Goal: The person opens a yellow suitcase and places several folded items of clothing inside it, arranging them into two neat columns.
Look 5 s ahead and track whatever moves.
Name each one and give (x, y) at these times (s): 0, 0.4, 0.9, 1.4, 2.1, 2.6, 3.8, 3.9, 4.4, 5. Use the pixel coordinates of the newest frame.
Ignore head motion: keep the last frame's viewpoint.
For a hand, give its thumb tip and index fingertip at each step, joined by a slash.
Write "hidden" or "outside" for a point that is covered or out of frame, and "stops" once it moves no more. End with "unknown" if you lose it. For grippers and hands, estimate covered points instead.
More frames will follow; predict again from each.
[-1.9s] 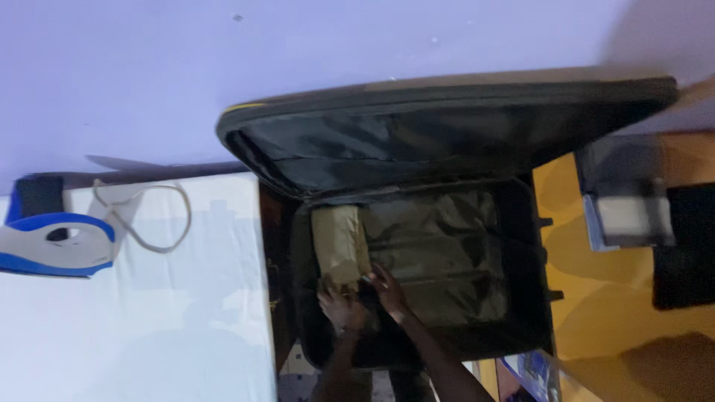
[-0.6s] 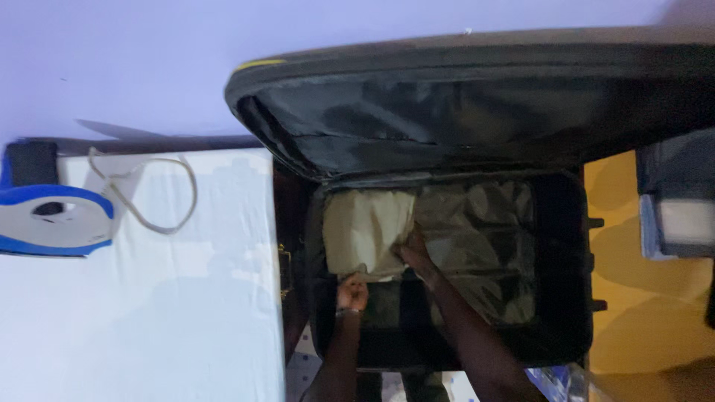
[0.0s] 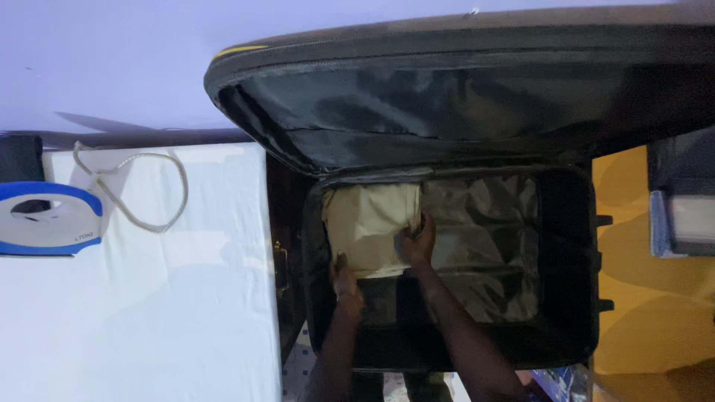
folded black-and-white plaid garment: (693, 219) (693, 219) (693, 219) (693, 219) (693, 219) (693, 219) (693, 219) (693, 219) (700, 206) (704, 209)
left hand: (342, 257)/(340, 261) (359, 242)/(340, 229) (344, 211)/(329, 204) (359, 218)/(344, 196) (396, 259)/(385, 234) (402, 258)/(391, 239) (504, 224)/(509, 222) (504, 227)/(507, 223) (496, 236)/(497, 233) (496, 235)/(503, 231)
right hand: (406, 224)/(422, 210) (402, 230)/(415, 212) (403, 228)/(417, 210) (387, 226)/(407, 200) (397, 258)/(408, 231) (451, 269)/(455, 249) (701, 238)/(695, 235) (705, 235)/(699, 232) outside/(709, 223) outside

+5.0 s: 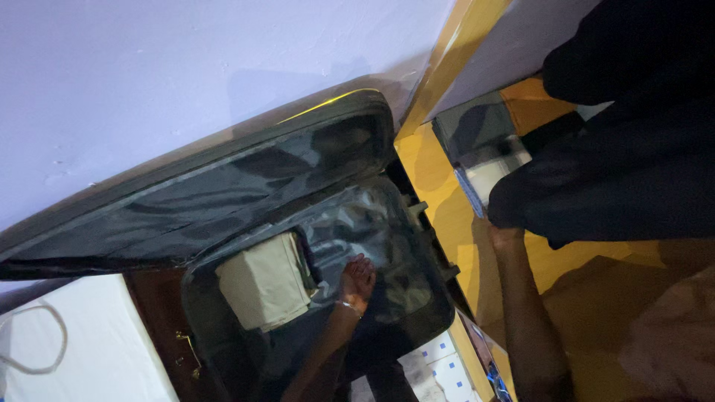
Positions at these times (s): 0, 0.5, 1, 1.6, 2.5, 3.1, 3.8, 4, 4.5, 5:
folded black-and-white plaid garment: (495, 170) (447, 271) (352, 320) (341, 343) (309, 250) (305, 248) (305, 250) (305, 249) (303, 241) (308, 251)
folded blue checked garment: (469, 193) (469, 193) (469, 193) (469, 193) (469, 193) (469, 193) (469, 193) (469, 193) (469, 193) (479, 178)
left hand: (356, 259)/(364, 252) (375, 290)/(395, 283) (336, 328)/(349, 315) (332, 357)/(336, 340) (313, 268)/(287, 255) (320, 266)/(304, 243) (320, 265)/(310, 242) (318, 264)/(312, 240) (322, 255)/(306, 235) (327, 283)/(324, 268)
right hand: (509, 188)/(505, 185) (448, 306)/(466, 297) (372, 354)/(368, 346) (347, 359)/(367, 319) (314, 263)/(323, 233) (318, 259)/(327, 233) (315, 265)/(324, 239) (319, 264)/(327, 238) (377, 247)/(370, 242) (485, 191)/(480, 188)

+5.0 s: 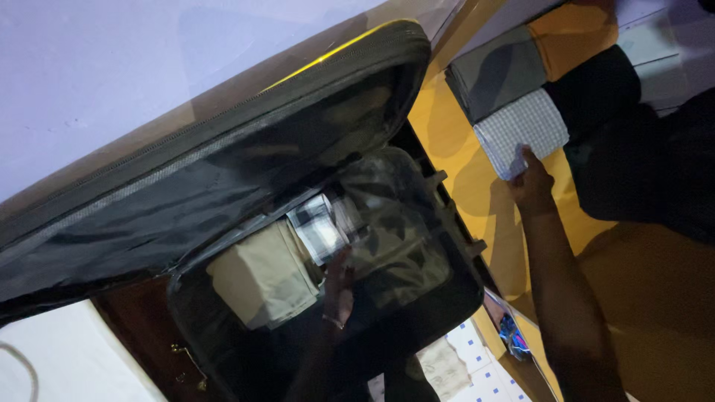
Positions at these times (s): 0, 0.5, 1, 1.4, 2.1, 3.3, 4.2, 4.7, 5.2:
folded blue checked garment: (522, 133) (530, 137) (500, 196) (409, 291) (327, 324) (372, 211) (381, 203) (381, 201) (381, 195)
left hand: (352, 267)/(347, 250) (318, 264)/(336, 254) (347, 266)/(362, 257) (376, 292)/(380, 276) (318, 320)/(317, 313) (378, 232)/(362, 223) (381, 222)/(392, 218) (401, 228)/(397, 224) (409, 197)/(399, 172)
right hand: (527, 148)/(520, 145) (529, 152)/(523, 137) (505, 233)/(500, 214) (428, 317)/(427, 278) (352, 312)/(353, 300) (405, 216)/(414, 199) (418, 215)/(419, 200) (414, 228)/(423, 210) (419, 217)/(425, 199)

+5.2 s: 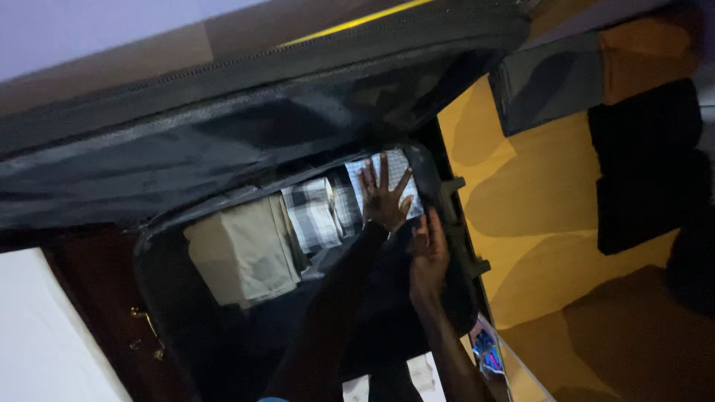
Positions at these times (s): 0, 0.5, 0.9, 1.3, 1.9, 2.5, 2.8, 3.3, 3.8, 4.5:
folded light grey garment: (547, 84) (547, 84) (547, 84) (549, 77) (533, 112) (457, 267) (380, 307) (290, 349) (286, 362) (309, 328)
folded dark grey garment: hidden hidden hidden hidden (480, 122) (430, 233) (374, 242) (273, 302) (271, 317) (256, 310)
left hand: (413, 200)/(411, 171) (399, 210)/(401, 190) (397, 241)/(393, 224) (362, 222)/(368, 210) (361, 229)/(370, 223) (393, 263)/(414, 233) (338, 301)/(354, 275) (274, 336)/(297, 329) (263, 348)/(282, 336) (256, 330)/(265, 309)
right hand: (421, 230)/(432, 211) (379, 246)/(402, 219) (503, 150)/(493, 151) (545, 85)/(533, 87) (535, 127)/(518, 121) (459, 302)/(465, 272) (390, 335)/(396, 289) (281, 386)/(321, 324) (279, 381)/(301, 336) (313, 342)/(322, 312)

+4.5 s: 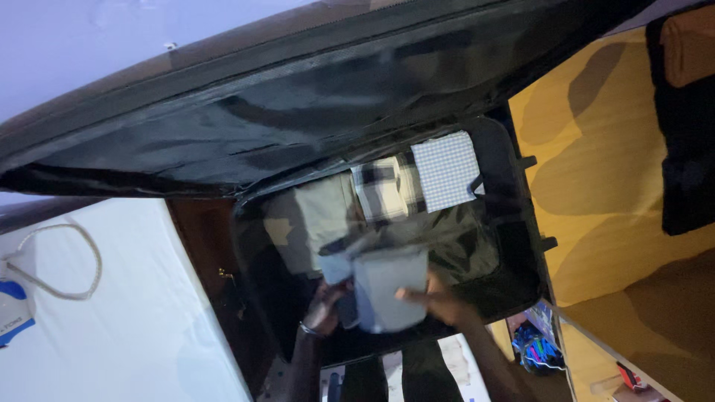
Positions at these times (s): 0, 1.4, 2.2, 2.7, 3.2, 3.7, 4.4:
folded light grey garment: (391, 289) (439, 171) stops
folded dark grey garment: (340, 274) (378, 241) (393, 218) (400, 220) (394, 202) (390, 192) (384, 189)
left hand: (342, 290)/(347, 273) (359, 252)/(359, 242) (381, 230)/(389, 219) (375, 234)/(381, 221) (371, 191)/(370, 174) (365, 184)/(359, 174) (385, 198)/(383, 175)
right hand: (402, 297)/(402, 275) (447, 164)/(446, 144) (441, 230)/(442, 230) (419, 246)/(425, 233) (404, 227)/(409, 215) (402, 222)/(410, 209) (403, 213)/(421, 204)

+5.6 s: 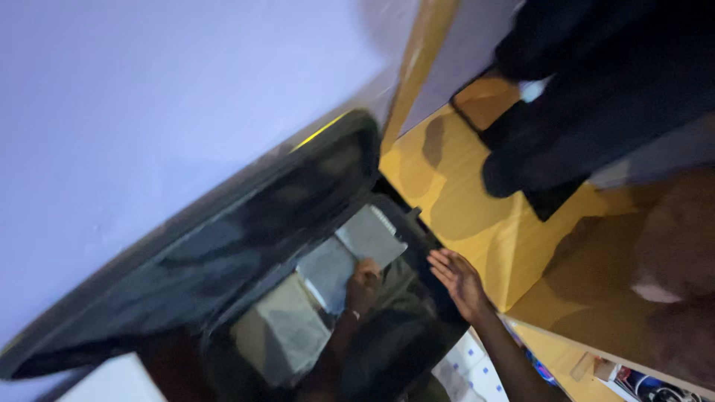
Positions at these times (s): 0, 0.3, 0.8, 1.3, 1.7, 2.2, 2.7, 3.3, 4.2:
folded black garment: (552, 197) (552, 197) (558, 194) (564, 192) (537, 233) (432, 372) outside (275, 400) (246, 362)
left hand: (375, 271)/(373, 260) (416, 245)/(421, 238) (437, 215)/(438, 212) (443, 218)/(451, 218) (439, 243)/(449, 243) (404, 342)/(394, 329) (338, 393)/(342, 387) (275, 392)/(281, 398) (278, 384)/(291, 375)
right hand: (457, 257)/(442, 252) (510, 231)/(499, 226) (550, 184)/(548, 187) (535, 199)/(534, 200) (517, 263)/(520, 252) outside/(445, 378) outside/(371, 395) (307, 385)/(316, 357) (278, 356)/(275, 335)

